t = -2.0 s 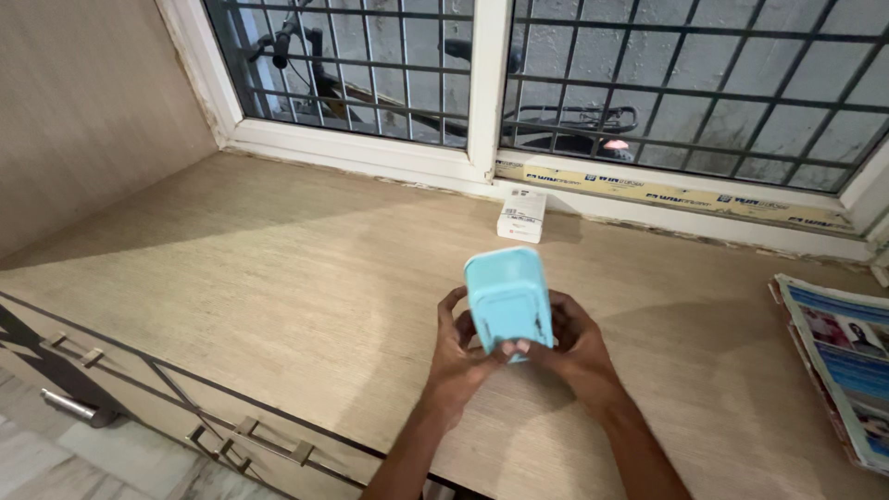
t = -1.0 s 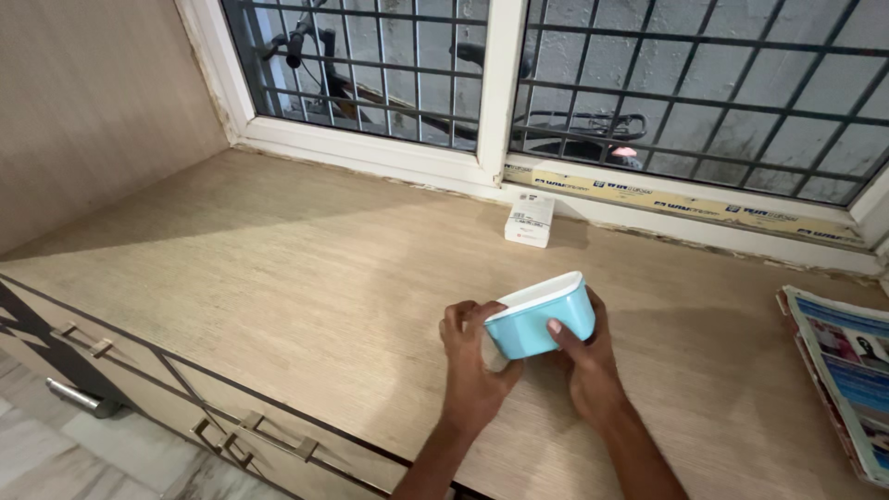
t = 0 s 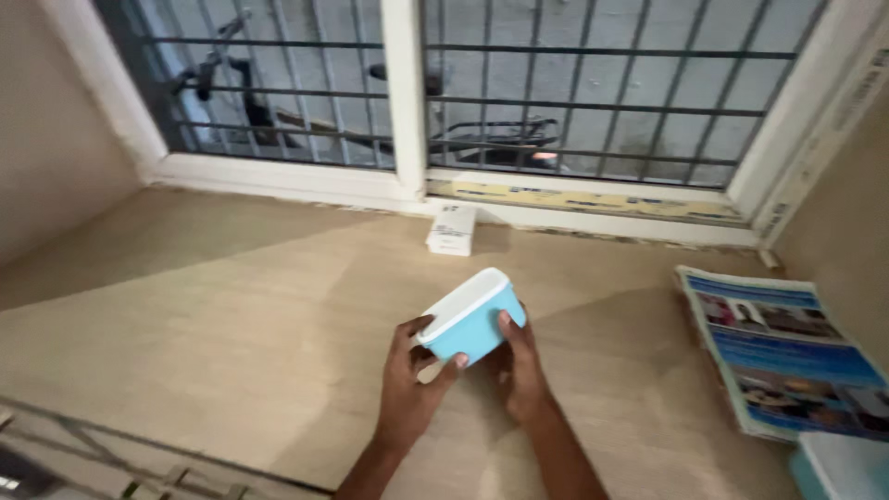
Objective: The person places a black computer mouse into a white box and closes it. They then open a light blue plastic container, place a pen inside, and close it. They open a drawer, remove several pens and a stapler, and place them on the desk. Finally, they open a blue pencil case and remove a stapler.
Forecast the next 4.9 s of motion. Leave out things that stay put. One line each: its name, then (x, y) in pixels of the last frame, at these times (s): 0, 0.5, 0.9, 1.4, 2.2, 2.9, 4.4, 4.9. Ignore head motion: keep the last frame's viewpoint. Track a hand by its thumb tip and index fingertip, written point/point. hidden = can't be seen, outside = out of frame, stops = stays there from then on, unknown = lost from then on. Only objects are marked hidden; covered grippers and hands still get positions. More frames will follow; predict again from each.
light blue container with white lid: (472, 318) (615, 309) outside outside outside hidden hidden hidden
white drawer with wooden front: (195, 475) (195, 475) (195, 475) (195, 475) (195, 475) (195, 475) outside outside
left hand: (465, 356)/(434, 313) (614, 367)/(596, 307) outside outside (517, 431)/(482, 395) outside/(239, 483) outside outside
right hand: (510, 313)/(498, 295) (610, 335)/(568, 299) (587, 326)/(543, 303) (568, 321)/(528, 308) (533, 313)/(499, 310) (541, 311)/(514, 314) (459, 358)/(440, 367) outside

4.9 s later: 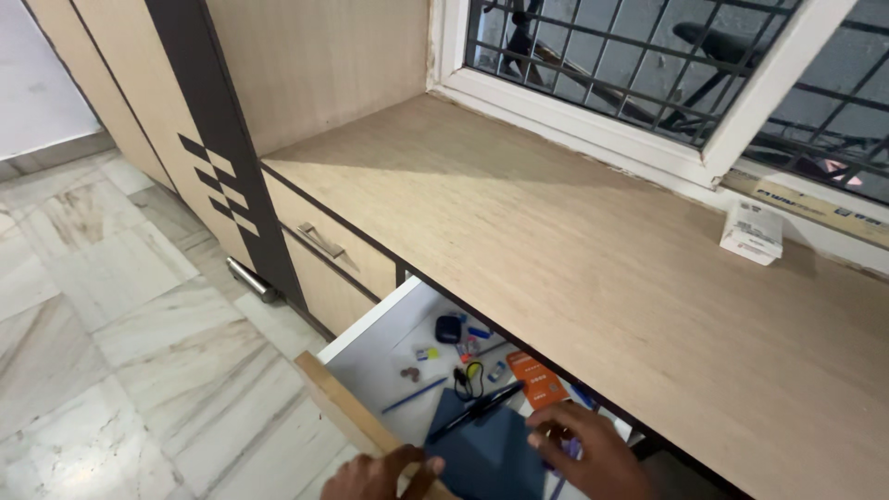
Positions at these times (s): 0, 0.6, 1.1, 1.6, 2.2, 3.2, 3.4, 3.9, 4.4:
white drawer with wooden front: (451, 403) (454, 434) stops
black pen with blue tip: (478, 408) (478, 408) (478, 408) (478, 408) (478, 408) (454, 460) (480, 442) (537, 393) (627, 297)
left hand: (437, 463)/(417, 452) (455, 356)/(448, 356) (418, 370)/(408, 361) (397, 384)/(387, 376) (418, 458)/(406, 448) (427, 451)/(421, 443) (455, 439)/(445, 435) (449, 425)/(445, 419) (447, 476)/(435, 454)
right hand: (531, 442)/(530, 424) (502, 487)/(504, 469) (490, 498)/(492, 487) outside (470, 460)/(467, 439) (463, 466)/(469, 461) (464, 433)/(471, 437) (520, 365)/(515, 376) (616, 283)/(618, 291)

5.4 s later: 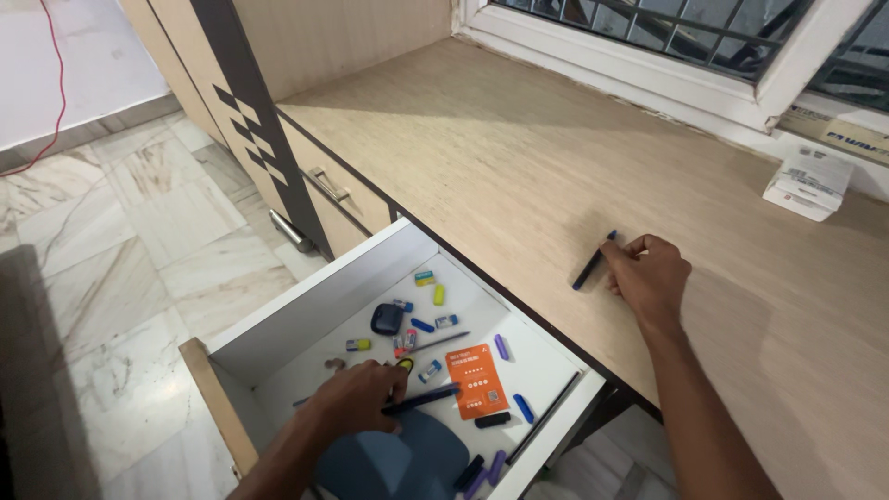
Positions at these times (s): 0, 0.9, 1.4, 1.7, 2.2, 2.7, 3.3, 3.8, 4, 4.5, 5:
black pen with blue tip: (422, 399) (422, 399) (422, 399) (429, 392) (446, 369) (445, 346) (569, 275) (607, 273) (603, 273) (601, 271) (597, 264)
left hand: (392, 433)/(391, 403) (393, 433)/(389, 404) (390, 427)/(390, 399) (391, 425)/(388, 403) (402, 405)/(405, 397) (416, 378)/(416, 379) (398, 403)/(393, 393) (396, 409)/(389, 395) stops
right hand: (605, 245)/(615, 260) (583, 260)/(584, 254) (598, 239)/(601, 239) (602, 233)/(605, 230) (481, 323)/(478, 300) (436, 365)/(429, 344) (561, 299)/(556, 272) (608, 290)/(599, 264) (607, 287)/(599, 261) (598, 281)/(600, 263) (603, 281)/(603, 264)

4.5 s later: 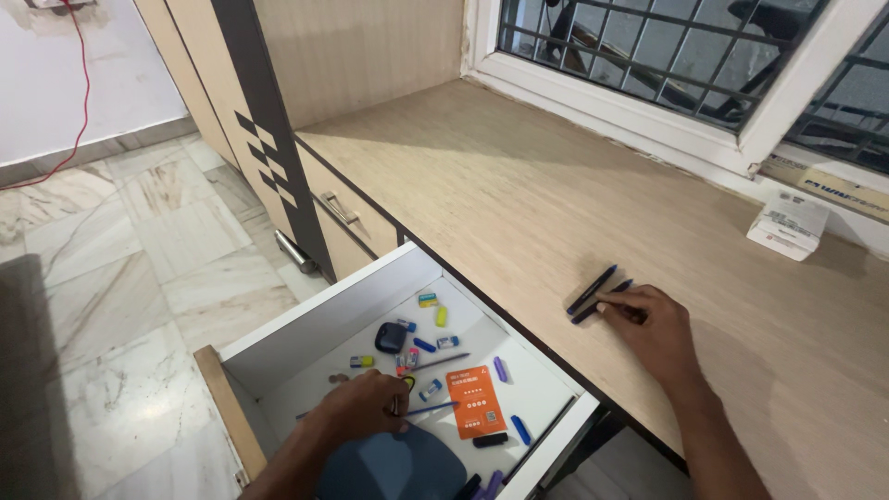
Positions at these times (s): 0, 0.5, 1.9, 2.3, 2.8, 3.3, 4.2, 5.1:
thin blue pen with clear cap: (428, 408) (428, 408) (428, 408) (428, 408) (422, 409) (435, 386) (454, 372) (639, 335)
left hand: (402, 433)/(396, 418) (404, 432)/(396, 418) (404, 428)/(394, 416) (405, 426)/(399, 410) (407, 421)/(411, 403) (421, 398)/(417, 397) (438, 387)/(436, 383) (403, 362)/(399, 354)
right hand: (599, 310)/(600, 293) (603, 310)/(603, 295) (570, 327)/(619, 280) (589, 308)/(624, 275) (451, 381)/(450, 369) (463, 378)/(461, 363) (455, 392)/(448, 367) (637, 355)/(632, 325)

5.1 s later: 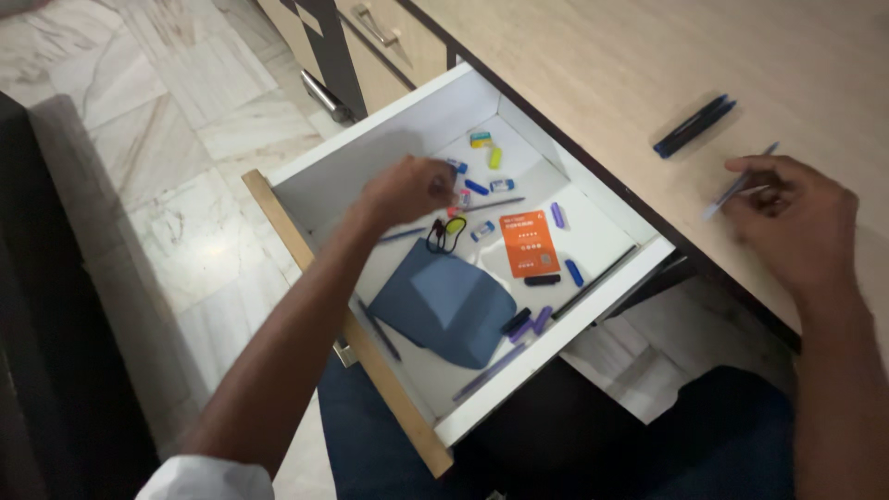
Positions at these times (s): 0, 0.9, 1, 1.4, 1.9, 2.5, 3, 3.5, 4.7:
thin blue pen with clear cap: (740, 182) (755, 191) (754, 192) (744, 202) (743, 204) (756, 179) (756, 179) (756, 179) (746, 187)
thin blue pen: (399, 235) (399, 235) (399, 235) (399, 235) (399, 235) (399, 235) (405, 223) (417, 210) (806, 202)
left hand: (450, 200)/(446, 192) (444, 202)/(439, 193) (444, 205)/(440, 196) (439, 205)/(437, 195) (441, 215)/(439, 206) (419, 230)/(419, 207) (403, 218)/(402, 212) (425, 201)/(423, 193) (739, 194)/(765, 152)
right hand: (730, 205)/(735, 169) (754, 192)/(759, 177) (750, 191)/(760, 178) (764, 194)/(760, 179) (764, 163)/(767, 152) (468, 201)/(464, 188) (453, 211)/(454, 203) (449, 205)/(452, 198) (798, 198)/(809, 190)

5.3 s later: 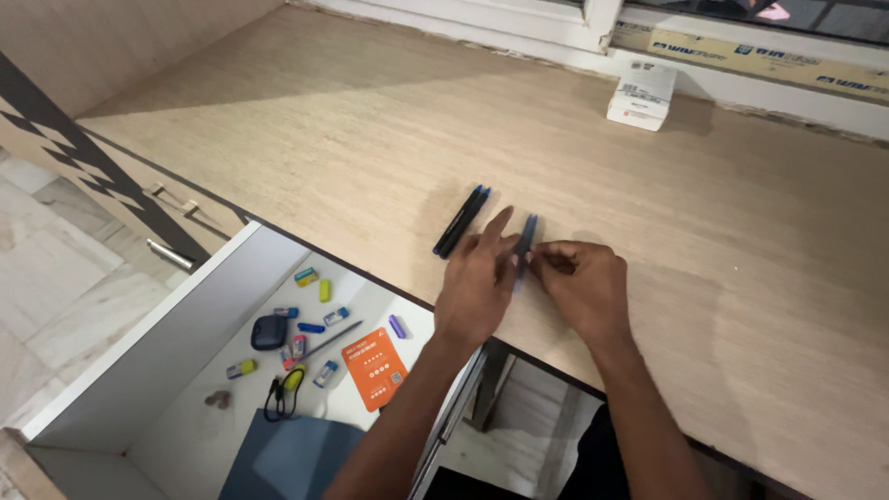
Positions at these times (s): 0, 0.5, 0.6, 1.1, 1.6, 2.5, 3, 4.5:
thin grayish purple pen: (331, 340) (331, 340) (331, 340) (331, 340) (319, 331) (296, 313) (297, 323) (599, 290)
left hand: (511, 259)/(507, 207) (513, 257)/(499, 193) (511, 255)/(494, 190) (488, 260)/(463, 200) (293, 327)/(294, 316) (297, 347)/(298, 347) (278, 341)/(272, 346) (569, 288)/(574, 276)
right hand: (535, 257)/(534, 248) (533, 259)/(535, 250) (534, 258)/(536, 249) (533, 244)/(536, 230) (301, 334)/(300, 321) (288, 327)/(288, 315) (290, 324)/(291, 318) (600, 280)/(614, 258)

